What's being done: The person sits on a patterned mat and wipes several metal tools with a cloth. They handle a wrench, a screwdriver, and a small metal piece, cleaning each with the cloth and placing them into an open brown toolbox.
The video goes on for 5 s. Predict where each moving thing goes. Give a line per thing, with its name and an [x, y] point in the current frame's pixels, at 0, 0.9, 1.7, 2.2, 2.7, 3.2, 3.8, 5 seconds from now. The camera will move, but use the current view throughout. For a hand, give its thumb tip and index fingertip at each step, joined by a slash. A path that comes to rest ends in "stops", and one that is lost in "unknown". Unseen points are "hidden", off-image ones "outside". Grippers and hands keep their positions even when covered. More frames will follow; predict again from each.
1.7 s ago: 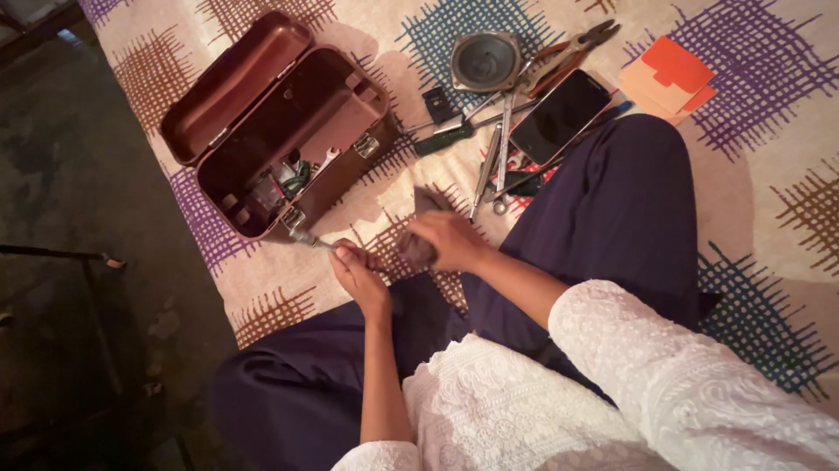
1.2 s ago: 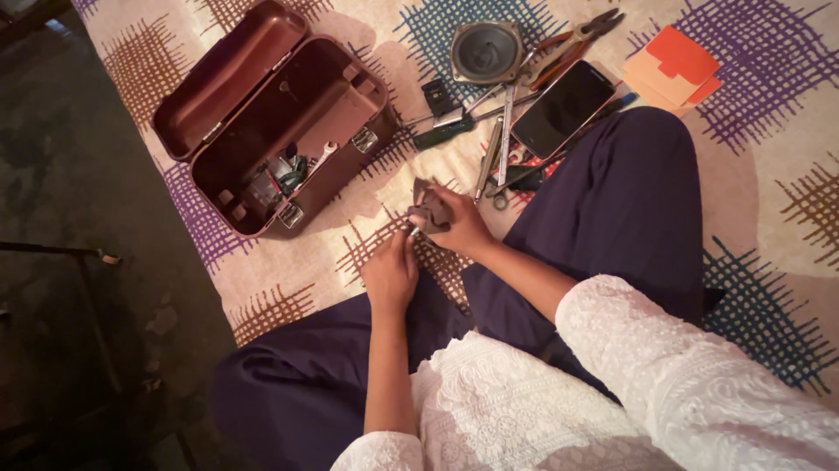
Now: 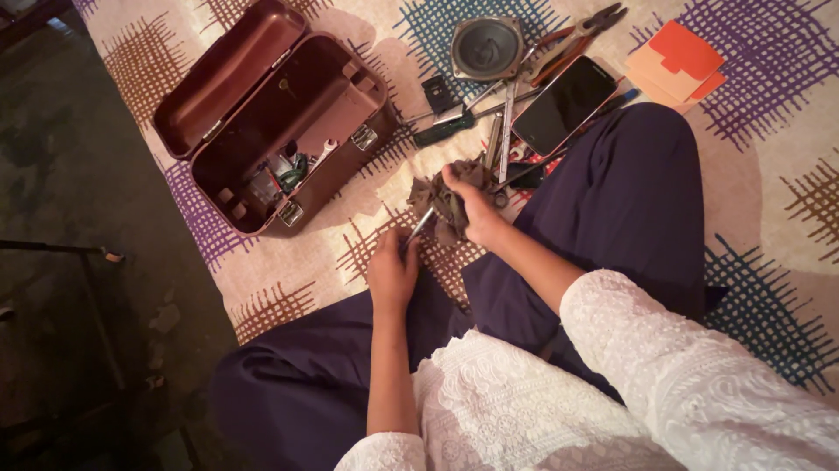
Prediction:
brown cloth: [446, 200] [445, 201] [446, 199] [446, 198] [444, 200] [444, 200] [445, 199] [418, 231]
silver metal rod tool with knobbed end: [423, 220] [426, 220] [426, 218] [429, 214] [430, 215] [430, 215] [430, 215] [382, 245]
left hand: [416, 237]/[407, 234] [420, 241]/[404, 242] [419, 239]/[406, 242] [420, 239]/[404, 245] [424, 241]/[409, 244] [424, 238]/[409, 241] [421, 239]/[406, 242] [361, 241]/[372, 224]
right hand: [446, 169]/[445, 179] [451, 165]/[446, 176] [455, 160]/[449, 179] [455, 162]/[445, 176] [448, 165]/[443, 176] [450, 165]/[444, 180] [450, 165]/[443, 178] [421, 256]/[405, 231]

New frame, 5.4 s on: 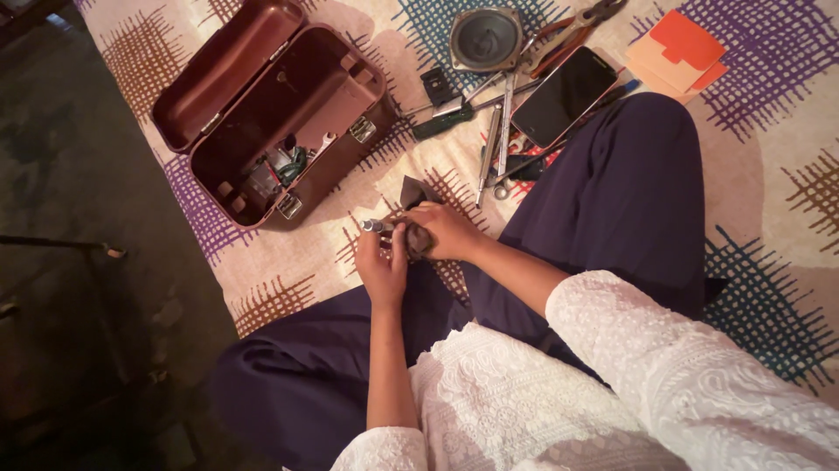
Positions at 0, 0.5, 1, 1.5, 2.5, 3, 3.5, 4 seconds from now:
silver metal rod tool with knobbed end: [380, 228] [359, 226] [337, 238] [351, 244] [396, 279] [407, 278] [396, 269] [366, 263]
left hand: [400, 226]/[393, 227] [368, 225]/[374, 222] [335, 237]/[343, 234] [385, 230]/[380, 234] [405, 233]/[408, 221] [410, 232]/[411, 212] [395, 230]/[394, 213] [358, 236]/[347, 223]
right hand: [414, 247]/[394, 219] [415, 247]/[402, 215] [415, 246]/[405, 211] [412, 246]/[406, 215] [418, 242]/[413, 216] [418, 237]/[410, 205] [419, 236]/[408, 199] [426, 230]/[416, 182]

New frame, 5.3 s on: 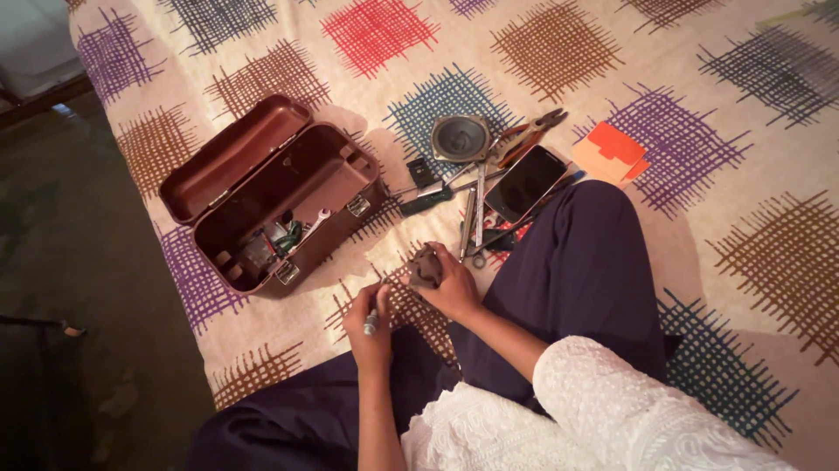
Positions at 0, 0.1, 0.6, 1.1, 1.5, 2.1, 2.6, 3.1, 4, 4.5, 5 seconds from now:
brown cloth: [425, 268] [425, 270] [343, 330] [345, 304] [327, 292] [364, 283] [400, 285] [403, 289] [384, 304] [409, 302] [410, 298]
silver metal rod tool with knobbed end: [372, 318] [366, 320] hidden hidden hidden [354, 292] [386, 291] [378, 298] [362, 289] [365, 292] [354, 290]
left hand: [386, 290]/[383, 288] [377, 290]/[378, 292] [376, 299]/[367, 294] [391, 305]/[377, 285] [386, 291]/[365, 272] [388, 296]/[371, 278] [400, 303]/[398, 293] [368, 302]/[362, 275] [365, 293]/[358, 284] [338, 298]/[337, 288] [359, 293]/[349, 280]
right hand: [407, 283]/[430, 242] [404, 286]/[428, 245] [322, 359]/[323, 298] [337, 314]/[335, 280] [308, 315]/[320, 261] [340, 299]/[355, 277] [385, 296]/[396, 278] [398, 297]/[400, 277] [381, 332]/[371, 278] [424, 306]/[402, 279] [422, 303]/[404, 276]

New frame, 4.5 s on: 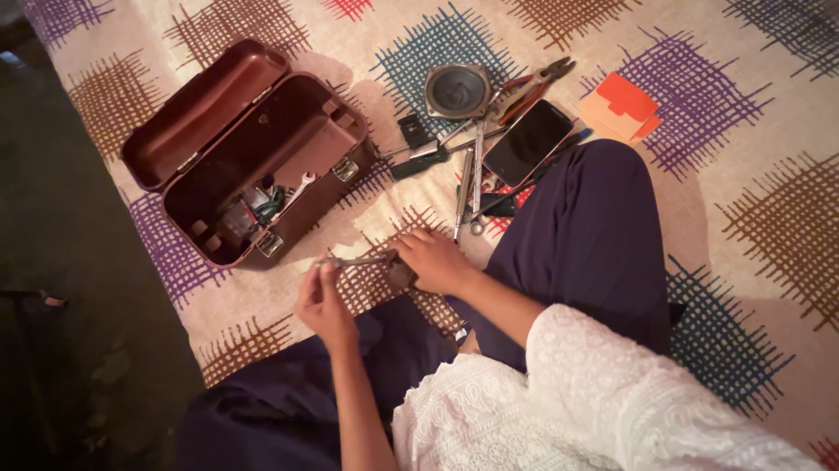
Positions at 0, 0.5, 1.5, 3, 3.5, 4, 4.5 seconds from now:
brown cloth: [401, 270] [401, 265] [408, 238] [406, 238] [406, 233] [446, 225] [445, 224]
silver metal rod tool with knobbed end: [354, 260] [343, 258] [306, 256] hidden hidden hidden hidden
slim silver utility knife: [464, 192] [464, 192] [464, 192] [464, 192] [464, 192] [465, 183] [467, 173]
left hand: [326, 267]/[325, 256] [348, 261]/[337, 248] [312, 262]/[306, 246] [269, 226]/[282, 221] [347, 245]/[343, 230] [385, 268]/[366, 243] [391, 272]/[375, 247]
right hand: [417, 273]/[393, 246] [414, 271]/[395, 243] [407, 250]/[412, 215] [405, 241]/[412, 216] [405, 247]/[412, 213] [447, 219]/[432, 214] [461, 224]/[447, 212]

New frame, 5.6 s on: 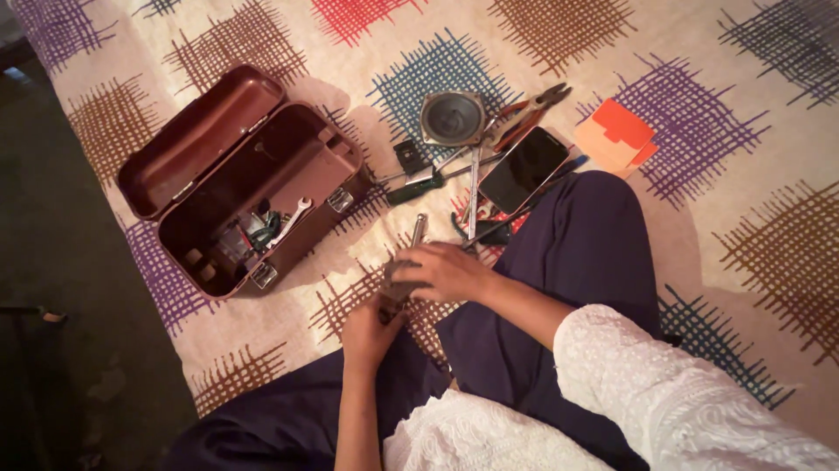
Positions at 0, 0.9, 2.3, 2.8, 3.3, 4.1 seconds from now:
brown cloth: [400, 277] [396, 262] [392, 270] [394, 268] [413, 241] [414, 236]
left hand: [407, 315]/[391, 309] [397, 309]/[386, 300] [389, 305]/[380, 295] [382, 297]/[384, 301] [381, 301]/[368, 297] [378, 300]/[365, 293]
right hand: [416, 296]/[395, 277] [412, 279]/[385, 256] [408, 291]/[385, 266] [405, 283]/[387, 268] [417, 255]/[407, 228] [422, 252]/[413, 223]

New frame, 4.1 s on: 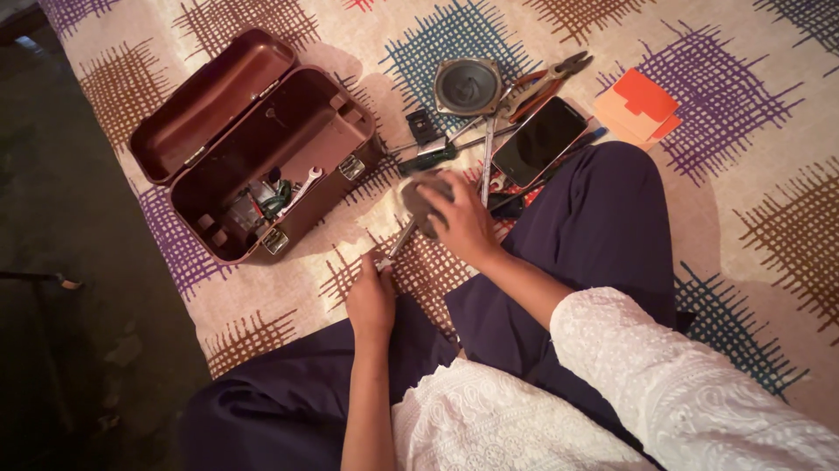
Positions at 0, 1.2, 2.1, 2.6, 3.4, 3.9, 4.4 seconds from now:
brown cloth: [425, 203] [421, 207] [414, 211] [407, 218] [405, 252] [401, 253] [393, 257]
slim silver utility knife: [408, 232] [406, 232] [401, 234] [391, 249] [415, 271] [377, 234] [334, 259]
left hand: [387, 268]/[375, 260] [388, 268]/[381, 258] [391, 269]/[379, 248] [381, 264]/[380, 253] [419, 268]/[414, 263] [389, 254]/[376, 246] [361, 258]/[353, 253]
right hand: [432, 220]/[424, 190] [427, 223]/[424, 190] [422, 227]/[414, 192] [419, 235]/[412, 204] [415, 277]/[394, 249] [411, 262]/[399, 237] [399, 292]/[397, 230]

